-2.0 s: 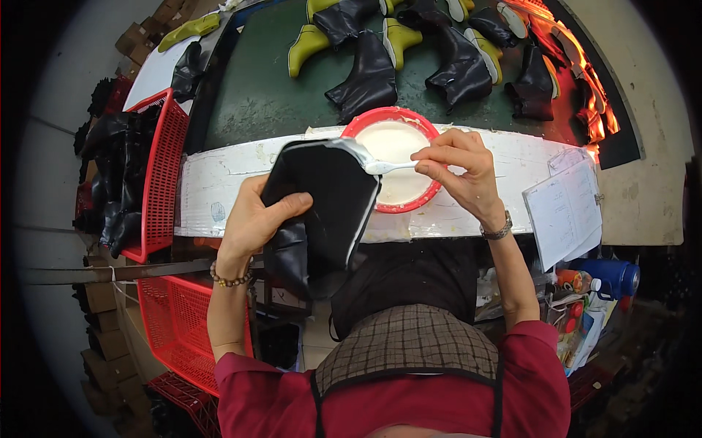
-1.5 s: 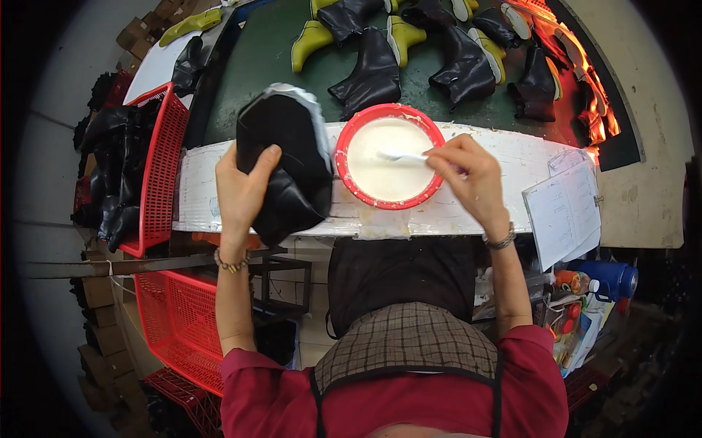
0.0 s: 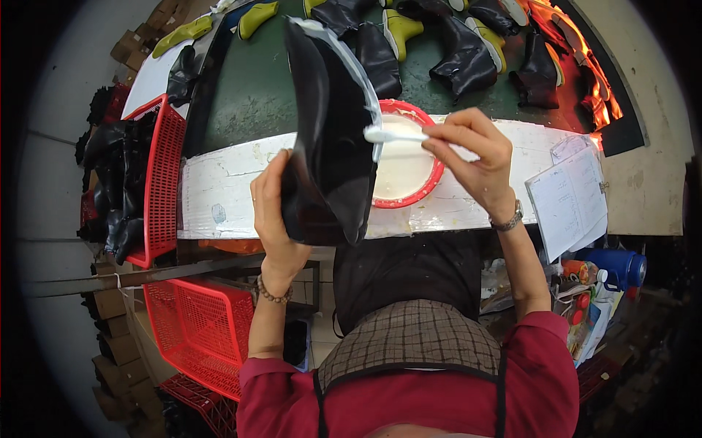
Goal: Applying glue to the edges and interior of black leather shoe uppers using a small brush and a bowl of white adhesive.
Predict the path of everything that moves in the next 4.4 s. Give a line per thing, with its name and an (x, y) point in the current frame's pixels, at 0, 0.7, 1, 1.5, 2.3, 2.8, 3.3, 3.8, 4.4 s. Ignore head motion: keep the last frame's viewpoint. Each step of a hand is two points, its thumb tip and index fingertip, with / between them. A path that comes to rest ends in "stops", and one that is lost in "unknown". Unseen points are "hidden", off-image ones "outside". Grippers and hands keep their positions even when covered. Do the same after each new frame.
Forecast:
white and purple glue toothbrush: (408, 137) (437, 154) (400, 140) (396, 131) (386, 134) (472, 114) (475, 125) stops
black leather shoe upper: (329, 142) (280, 141) (305, 185) (324, 193) (376, 210) (279, 146) (259, 90) (284, 37) (284, 37)
left hand: (325, 201)/(280, 154) (264, 193)/(254, 176) (266, 233)/(262, 217) (264, 231)/(272, 193) (314, 254)/(334, 223) (262, 213)/(269, 173) (257, 133)/(271, 115) (256, 73)/(252, 65) (143, 243)/(118, 216)
right hand: (428, 144)/(431, 130) (444, 153)/(452, 149) (427, 141)/(426, 126) (411, 132)/(409, 123) (405, 135)/(404, 119) (476, 127)/(468, 124) (481, 137)/(473, 142) (486, 139)/(478, 143) (483, 135)/(474, 136)

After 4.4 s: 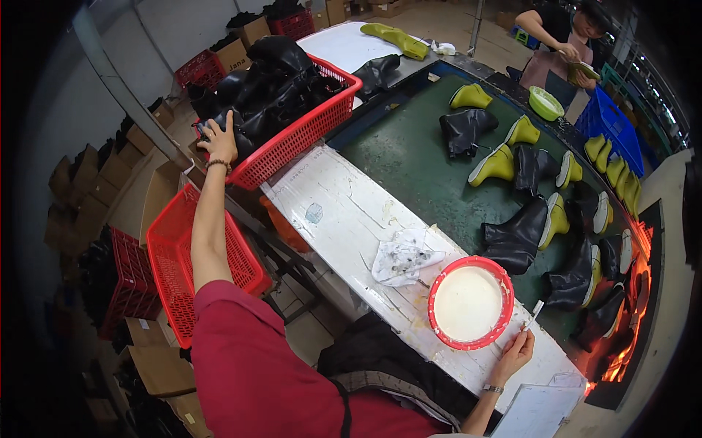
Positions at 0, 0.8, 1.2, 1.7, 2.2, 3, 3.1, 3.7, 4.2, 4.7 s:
white and purple glue toothbrush: (531, 320) (530, 318) (531, 314) (497, 327) (502, 334) (486, 320) (480, 321) (484, 289) (494, 327) (502, 327)
black leather shoe upper: hidden (269, 83) (355, 195) (378, 223) (389, 244) (422, 307) (422, 305) (398, 305) (400, 249) (414, 238)
left hand: (229, 151)/(233, 111) (235, 42)/(236, 43) (374, 169)/(367, 146) (394, 241)/(394, 187) (410, 222)/(412, 219) (454, 279)/(452, 273) (455, 273)/(453, 267) (439, 293)/(435, 283) (371, 281)/(396, 215) (371, 259)/(395, 227)
right hand: (526, 332)/(521, 328) (523, 330)/(519, 326) (524, 328)/(519, 323) (501, 335)/(505, 332) (505, 347)/(508, 341) (491, 330)/(499, 324) (485, 332)/(492, 325) (497, 302)/(502, 294) (499, 336)/(504, 333) (501, 335)/(506, 332)

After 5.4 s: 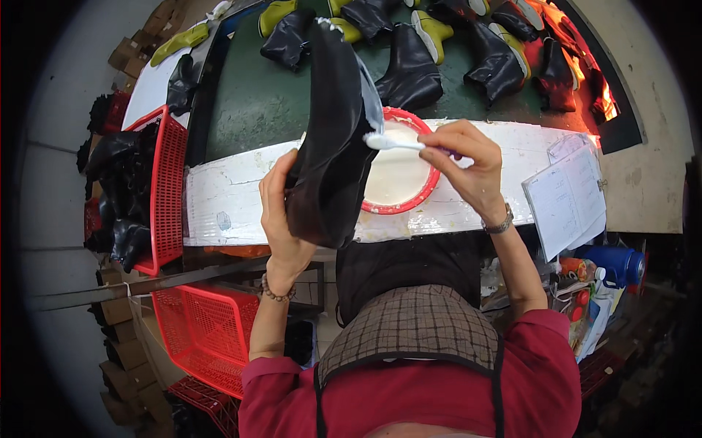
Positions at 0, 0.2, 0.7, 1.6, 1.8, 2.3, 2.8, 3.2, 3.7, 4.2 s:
white and purple glue toothbrush: (408, 146) (402, 170) (415, 162) (402, 139) (387, 130) (405, 139) (365, 144) (414, 140) (459, 125) (467, 124)
black leather shoe upper: (335, 142) (336, 132) (307, 129) (330, 197) (337, 203) (348, 203) (391, 218) (352, 200) (284, 150) (294, 79)
left hand: (327, 200)/(285, 154) (322, 180)/(285, 141) (288, 182)/(274, 152) (276, 238)/(284, 218) (281, 241)/(289, 216) (291, 242)/(300, 203) (327, 246)/(341, 216) (296, 241)/(311, 210) (265, 200)/(265, 181) (311, 118)/(287, 93)
right hand: (424, 153)/(423, 137) (418, 174)/(416, 160) (429, 171)/(427, 161) (419, 144)/(417, 133) (410, 135)/(408, 125) (430, 140)/(427, 132) (394, 137)/(388, 126) (426, 142)/(425, 131) (460, 138)/(456, 135) (469, 136)/(464, 135)

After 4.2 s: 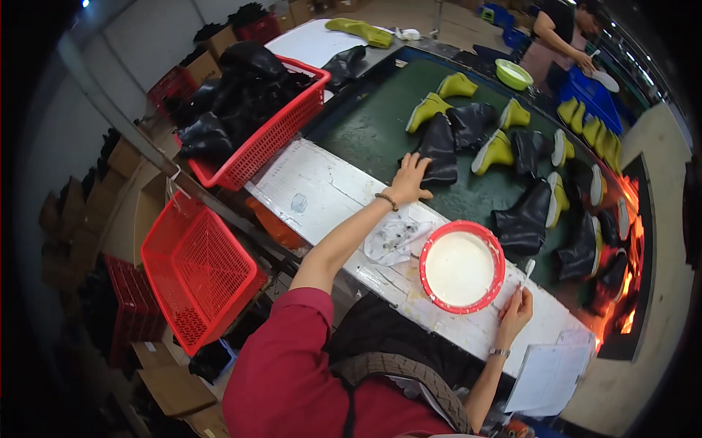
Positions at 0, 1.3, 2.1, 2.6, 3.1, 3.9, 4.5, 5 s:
white and purple glue toothbrush: (524, 280) (518, 282) (519, 287) (511, 289) (498, 297) (485, 280) (483, 277) (496, 289)
black leather shoe upper: (438, 150) (469, 174) stops
black leather shoe upper: hidden (246, 102) (355, 201) (357, 199) (297, 160) (406, 291) (417, 238) (395, 227)
black leather shoe upper: hidden (296, 118) (398, 227) (398, 228) (336, 167) (325, 161) stops
left hand: (425, 189)/(426, 156) (217, 108)/(215, 81) (342, 191)/(348, 175) (357, 189)/(346, 178) (306, 156)/(293, 131) (419, 284)/(409, 278) (425, 216)/(414, 206) (365, 262)/(382, 205)
right hand: (519, 290)/(516, 286) (510, 294)/(512, 289) (518, 302)/(518, 295) (512, 302)/(509, 297) (503, 306)/(507, 301) (496, 287)/(502, 279) (484, 287)/(491, 281) (498, 297)/(501, 298)

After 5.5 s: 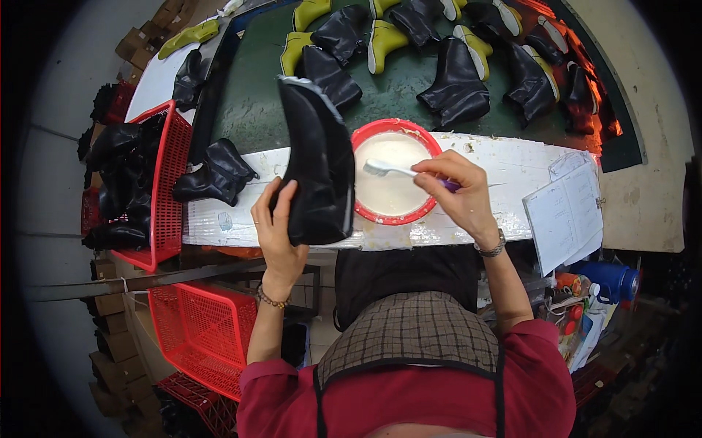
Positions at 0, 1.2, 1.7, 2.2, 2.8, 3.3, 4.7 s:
white and purple glue toothbrush: (410, 173) (425, 118) (406, 202) (428, 154) (404, 153) (365, 156) (466, 143)
black leather shoe upper: (319, 164) (347, 89) (320, 126) (313, 194) (343, 208) (390, 237) (274, 51)
left hand: (299, 223)/(290, 182) (334, 148)/(303, 110) (311, 171)/(287, 142) (271, 236)/(269, 211) (293, 229)/(297, 203) (327, 258)/(347, 232) (274, 72)/(270, 72)
right hand: (423, 178)/(423, 169) (435, 126)/(437, 112) (421, 207)/(422, 197) (437, 160)/(437, 148) (422, 155)/(419, 145) (390, 154)/(389, 140) (471, 159)/(466, 160)

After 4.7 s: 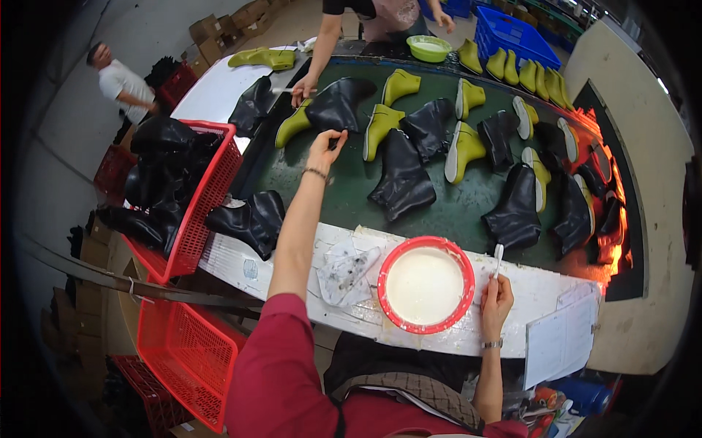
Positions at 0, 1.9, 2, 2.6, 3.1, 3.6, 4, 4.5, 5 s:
white and purple glue toothbrush: (496, 266) (463, 293) (451, 306) (422, 314) (464, 292) (471, 294) (454, 273) (457, 286) (432, 322)
black leather shoe upper: (250, 221) (333, 317) (342, 331) (364, 306) (338, 265) (333, 255) (383, 282) (399, 266) (383, 246)
left hand: (344, 135)/(341, 134) (351, 285)/(347, 283) (369, 308)/(361, 305) (361, 257)/(361, 255) (324, 305)/(313, 239) (317, 299)/(311, 251) (347, 324)/(348, 272) (363, 308)/(356, 258) (358, 280)/(347, 239)
right hand: (496, 281)/(491, 281) (473, 307)/(476, 297) (459, 309)/(462, 299) (435, 315)/(439, 308) (472, 299)/(476, 295) (477, 302)/(480, 297) (463, 286)/(467, 277) (465, 294)/(471, 285) (445, 327)/(445, 320)

